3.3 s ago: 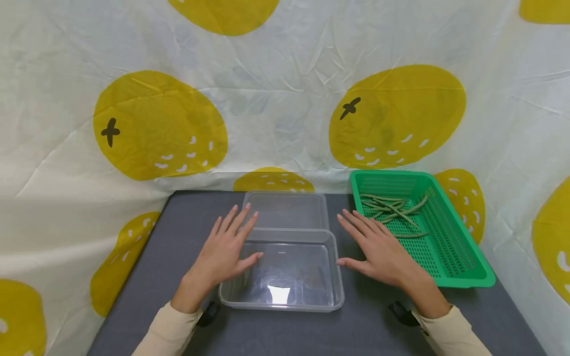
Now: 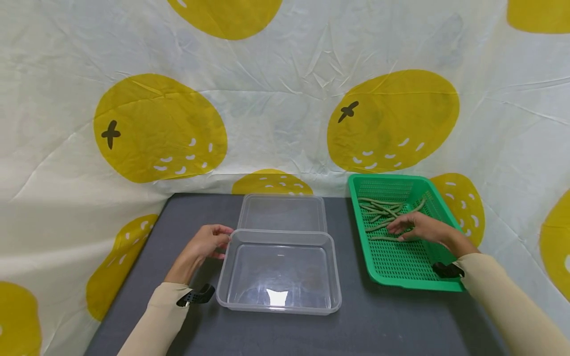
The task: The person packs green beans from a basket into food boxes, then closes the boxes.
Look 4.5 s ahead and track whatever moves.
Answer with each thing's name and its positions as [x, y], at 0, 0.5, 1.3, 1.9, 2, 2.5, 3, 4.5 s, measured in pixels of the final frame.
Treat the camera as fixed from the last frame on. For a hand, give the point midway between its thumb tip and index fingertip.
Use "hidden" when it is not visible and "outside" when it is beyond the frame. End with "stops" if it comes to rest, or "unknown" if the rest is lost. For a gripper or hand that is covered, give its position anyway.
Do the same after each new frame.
green bean: [394, 238] [394, 238] [394, 239] [389, 224] [388, 223] [383, 213] [373, 212] [347, 228]
right hand: [400, 234] [399, 238] [401, 241] [398, 227] [397, 225] [392, 217] [380, 213] [351, 222]

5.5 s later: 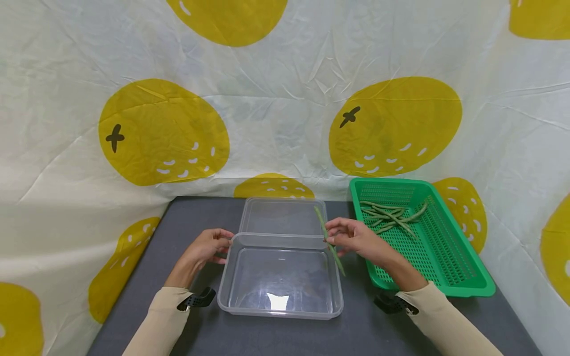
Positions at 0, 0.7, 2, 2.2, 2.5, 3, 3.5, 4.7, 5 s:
green bean: [329, 240] [317, 251] [306, 256] [304, 257] [294, 294] stops
right hand: [332, 235] [321, 246] [309, 254] [308, 255] [308, 257] [321, 252] [343, 233] [376, 214] [382, 213]

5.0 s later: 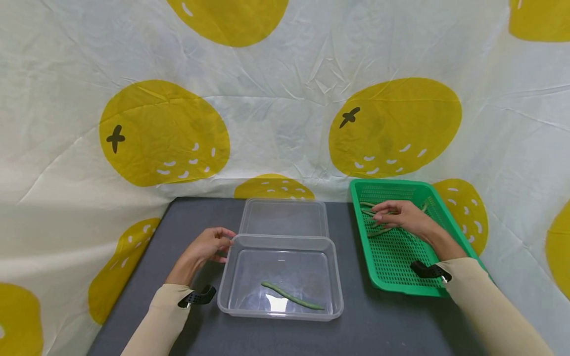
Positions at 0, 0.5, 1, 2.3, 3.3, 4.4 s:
right hand: [382, 215] [391, 214] [396, 217] [398, 221] [399, 220] [391, 217]

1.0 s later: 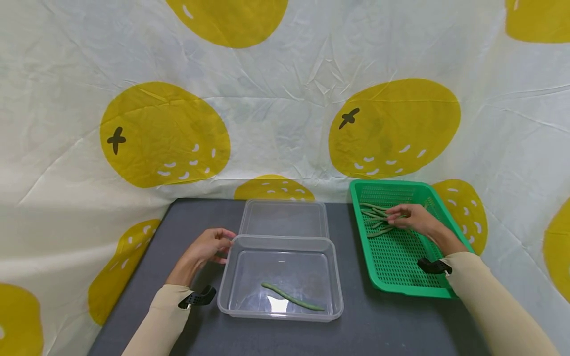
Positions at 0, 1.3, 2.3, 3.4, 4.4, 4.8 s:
green bean: hidden [392, 222] [393, 221] [387, 221] [375, 227] [366, 230]
right hand: [396, 218] [397, 221] [399, 220] [391, 218] [378, 224] [369, 227]

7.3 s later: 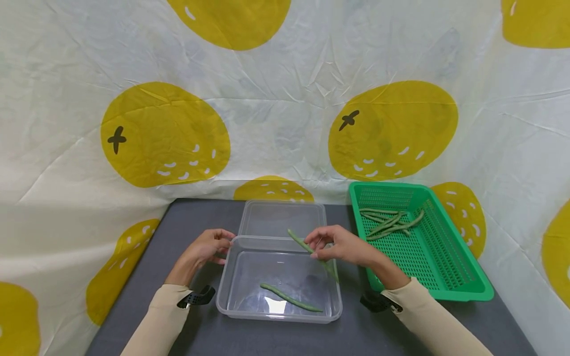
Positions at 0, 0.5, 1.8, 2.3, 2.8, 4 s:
green bean: [313, 252] [300, 279] stops
right hand: [314, 252] [317, 251] [350, 240] [361, 231] [371, 222] [388, 220]

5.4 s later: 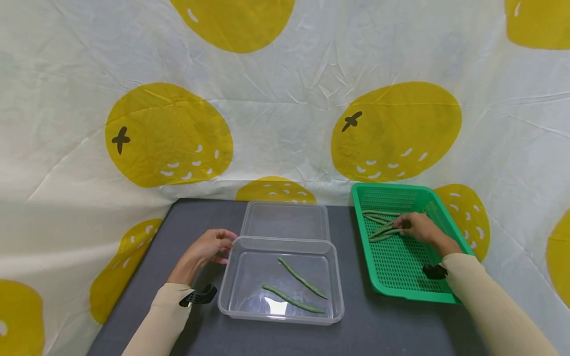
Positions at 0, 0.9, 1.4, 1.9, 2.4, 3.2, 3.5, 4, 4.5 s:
green bean: [402, 229] [395, 222] [391, 219] [380, 215] [366, 215] [347, 231] [337, 236] [321, 242] [307, 247]
right hand: [404, 230] [398, 221] [393, 216] [382, 215] [368, 217] [346, 228] [336, 232] [320, 240] [306, 248]

